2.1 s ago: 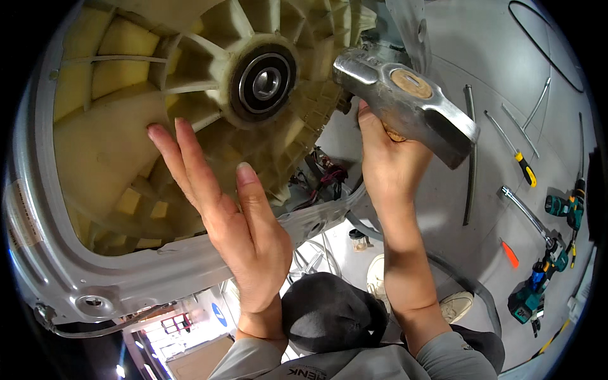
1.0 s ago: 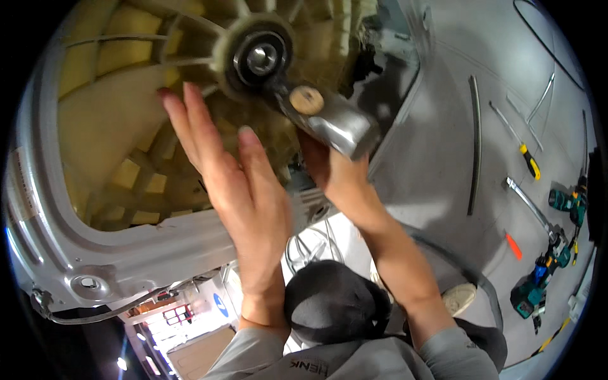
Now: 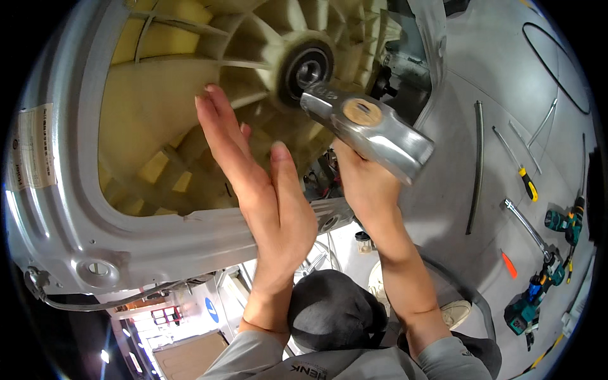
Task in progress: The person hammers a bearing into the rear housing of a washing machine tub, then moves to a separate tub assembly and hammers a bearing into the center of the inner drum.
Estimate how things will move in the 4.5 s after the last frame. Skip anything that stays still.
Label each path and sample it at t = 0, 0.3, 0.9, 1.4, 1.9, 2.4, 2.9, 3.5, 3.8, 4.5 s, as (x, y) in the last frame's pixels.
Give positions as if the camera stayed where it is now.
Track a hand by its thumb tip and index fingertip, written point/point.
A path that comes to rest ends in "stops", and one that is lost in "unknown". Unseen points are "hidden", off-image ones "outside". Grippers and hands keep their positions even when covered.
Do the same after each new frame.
steel hammer with wooden handle: (365, 128) (345, 92) (394, 110) (378, 119) (355, 119) (390, 124) (405, 88) (459, 173) (503, 252) outside
left hand: (282, 144)/(200, 94) (284, 138)/(203, 88) (288, 144)/(208, 90) (291, 146)/(213, 85) (289, 140)/(213, 82) unknown
right hand: (336, 127)/(340, 116) (337, 117)/(336, 111) (346, 109)/(348, 102) (338, 117)/(341, 108) (338, 134)/(336, 125) (357, 127)/(363, 116) (369, 96)/(369, 90) (438, 183)/(436, 177) (490, 267)/(486, 262) outside

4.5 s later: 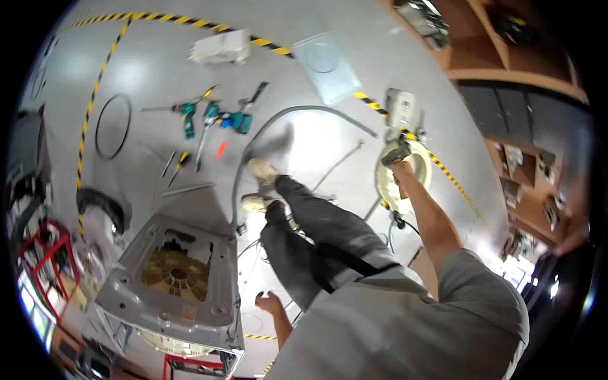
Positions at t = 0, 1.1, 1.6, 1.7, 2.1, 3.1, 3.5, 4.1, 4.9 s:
steel hammer with wooden handle: (396, 157) (378, 85) (362, 102) (359, 104) (318, 108) (297, 262) (306, 304) (308, 341) (267, 362)
left hand: (267, 291)/(260, 291) (334, 267)/(333, 268) (364, 257)/(363, 256) (370, 257)/(370, 256) (360, 266)/(360, 265) (367, 315)/(369, 311) (304, 364)/(305, 362) (279, 369)/(280, 367) (227, 371)/(227, 368)
right hand: (382, 156)/(385, 161) (377, 98)/(383, 95) (369, 112)/(376, 107) (362, 112)/(374, 109) (328, 109)/(339, 111) (316, 265)/(320, 265) (315, 307)/(318, 310) (311, 344)/(314, 347) (269, 366)/(273, 366)

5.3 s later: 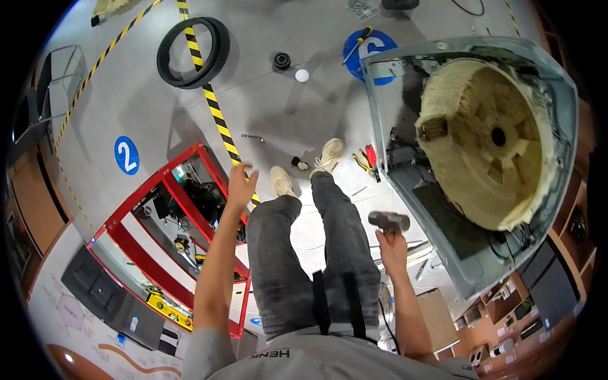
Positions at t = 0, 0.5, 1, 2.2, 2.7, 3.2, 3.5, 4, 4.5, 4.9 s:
steel hammer with wooden handle: (389, 223) (355, 146) (384, 135) (429, 148) (438, 162) (436, 208) (436, 191) (436, 187) stops
steel ball bearing: (281, 63) (281, 63) (284, 60) (411, 124) (434, 149) (401, 144) (445, 149) (476, 129) (443, 116) (492, 124)
small black rubber seal ring: (281, 60) (281, 60) (286, 60) (414, 128) (437, 146) (403, 147) (453, 153) (478, 139) (444, 122) (443, 120)
left hand: (257, 174)/(249, 166) (284, 73)/(276, 52) (281, 67)/(286, 52) (411, 122)/(417, 116) (419, 154)/(440, 145) (393, 143)/(407, 142) (437, 153)/(449, 146) (480, 133)/(479, 131) (437, 118)/(452, 111) (486, 138)/(496, 118)
right hand: (378, 233)/(384, 234) (342, 151)/(346, 151) (367, 137)/(379, 133) (422, 135)/(417, 135) (432, 154)/(432, 148) (432, 197)/(431, 194) (432, 180)/(431, 177) (433, 175)/(430, 172) stops

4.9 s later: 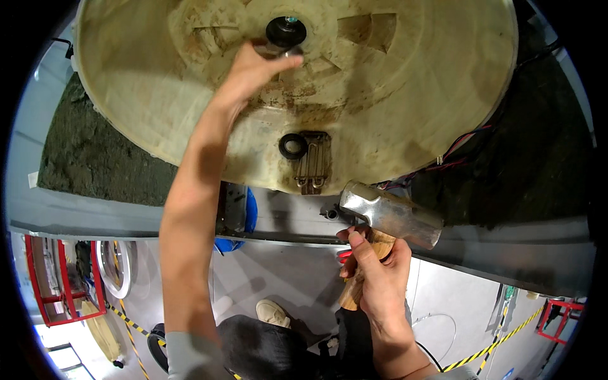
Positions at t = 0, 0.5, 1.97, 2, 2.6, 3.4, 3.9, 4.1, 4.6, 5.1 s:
steel hammer with wooden handle: (388, 221) (395, 218) (378, 215) (378, 214) (374, 215) (397, 219) (341, 30) (300, 28) (287, 5) (328, 4)
steel ball bearing: (275, 52) (289, 33) stops
left hand: (301, 63)/(269, 43) (305, 32)/(269, 32) (282, 36)/(266, 28) (286, 38)/(267, 27) (302, 49)/(272, 23) (313, 64)/(277, 31) (331, 80)/(299, 47) (333, 81)/(302, 47) (327, 79)/(306, 44) (325, 81)/(305, 43)
right hand: (353, 234)/(353, 230) (363, 233)/(363, 229) (349, 230)/(348, 233) (349, 230)/(347, 233) (346, 230)/(343, 236) (368, 229)/(364, 231) (333, 61)/(354, 57) (313, 38)/(320, 24) (290, 26)/(308, 15) (316, 22)/(341, 20)

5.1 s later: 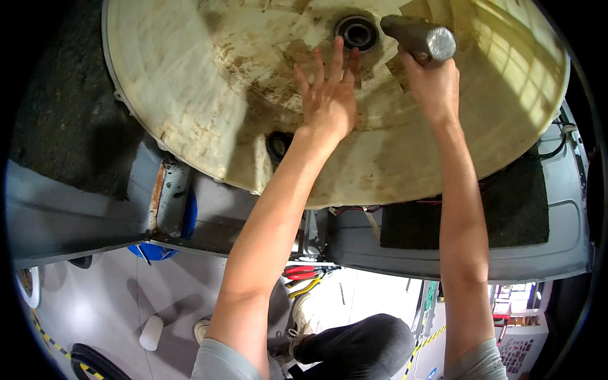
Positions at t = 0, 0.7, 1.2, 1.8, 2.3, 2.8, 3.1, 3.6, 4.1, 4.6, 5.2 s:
steel hammer with wooden handle: (418, 41) (407, 79) (380, 80) (369, 95) (337, 71) (314, 41) (325, 66) (400, 17) (345, 10) (373, 5) (401, 2)
left hand: (346, 94)/(354, 50) (329, 89)/(348, 48) (322, 88)/(346, 47) (321, 72)/(339, 35) (296, 61)/(296, 36) (291, 75)/(288, 54) (327, 102)/(323, 73) (355, 98)/(356, 47) (360, 98)/(357, 47) (357, 96)/(359, 45) (343, 97)/(357, 48)
right hand: (401, 48)/(411, 56) (387, 84)/(396, 80) (366, 90)/(378, 84) (358, 99)/(369, 91) (339, 84)/(350, 77) (333, 57)/(339, 54) (339, 84)/(344, 62) (377, 41)/(401, 41) (358, 27)/(375, 5) (349, 24)/(365, 4) (384, 26)/(401, 20)

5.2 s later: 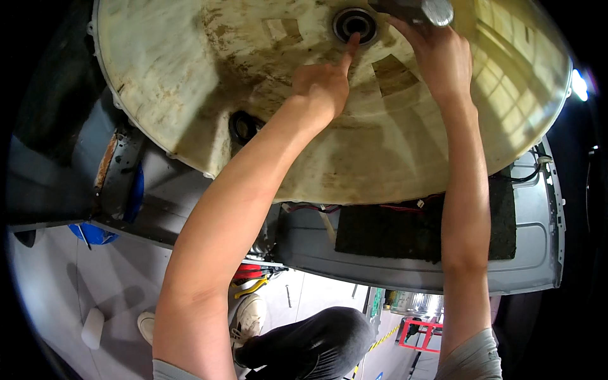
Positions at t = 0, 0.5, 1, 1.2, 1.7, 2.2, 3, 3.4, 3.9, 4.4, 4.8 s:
steel hammer with wooden handle: (413, 9) (419, 34) (415, 66) (407, 70) (396, 86) (360, 82) (342, 74) (333, 82) (382, 63) (359, 23) (362, 6)
left hand: (322, 89)/(350, 43) (318, 85)/(350, 40) (312, 79)/(350, 38) (314, 79)/(352, 38) (304, 72)/(348, 39) (293, 36)/(348, 25) (292, 34)/(355, 26) (274, 30)/(343, 29) (324, 85)/(338, 54) (353, 100)/(361, 47) (354, 103)/(363, 48)
right hand: (389, 26)/(406, 26) (388, 34)/(410, 44) (388, 61)/(397, 63) (383, 72)/(393, 68) (373, 84)/(382, 82) (342, 89)/(357, 90) (333, 83)/(346, 82) (330, 92)/(338, 87) (366, 70)/(381, 62) (377, 24)/outside (360, 24)/(361, 1)

